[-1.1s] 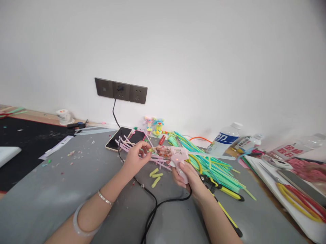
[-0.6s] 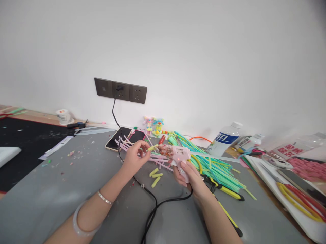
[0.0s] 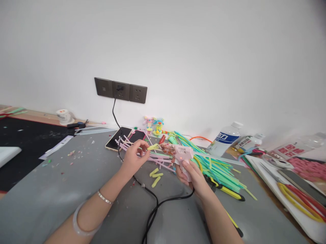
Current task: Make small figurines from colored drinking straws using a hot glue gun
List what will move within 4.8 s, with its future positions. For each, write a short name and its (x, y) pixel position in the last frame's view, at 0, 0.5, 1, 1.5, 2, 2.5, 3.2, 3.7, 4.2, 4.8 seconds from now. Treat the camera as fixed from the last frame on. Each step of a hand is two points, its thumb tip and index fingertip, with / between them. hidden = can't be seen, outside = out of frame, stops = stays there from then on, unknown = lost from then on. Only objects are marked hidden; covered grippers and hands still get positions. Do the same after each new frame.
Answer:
pink hot glue gun: (181, 154) (178, 155) (179, 156) (181, 154) (181, 154) (177, 157) (180, 155) (181, 155) (184, 154) (177, 132)
right hand: (181, 160)/(172, 163) (180, 162)/(171, 167) (180, 162)/(172, 168) (181, 160)/(174, 166) (183, 160)/(173, 165) (179, 163)/(172, 169) (180, 161)/(175, 170) (182, 161)/(174, 167) (184, 159)/(176, 162) (180, 136)/(177, 148)

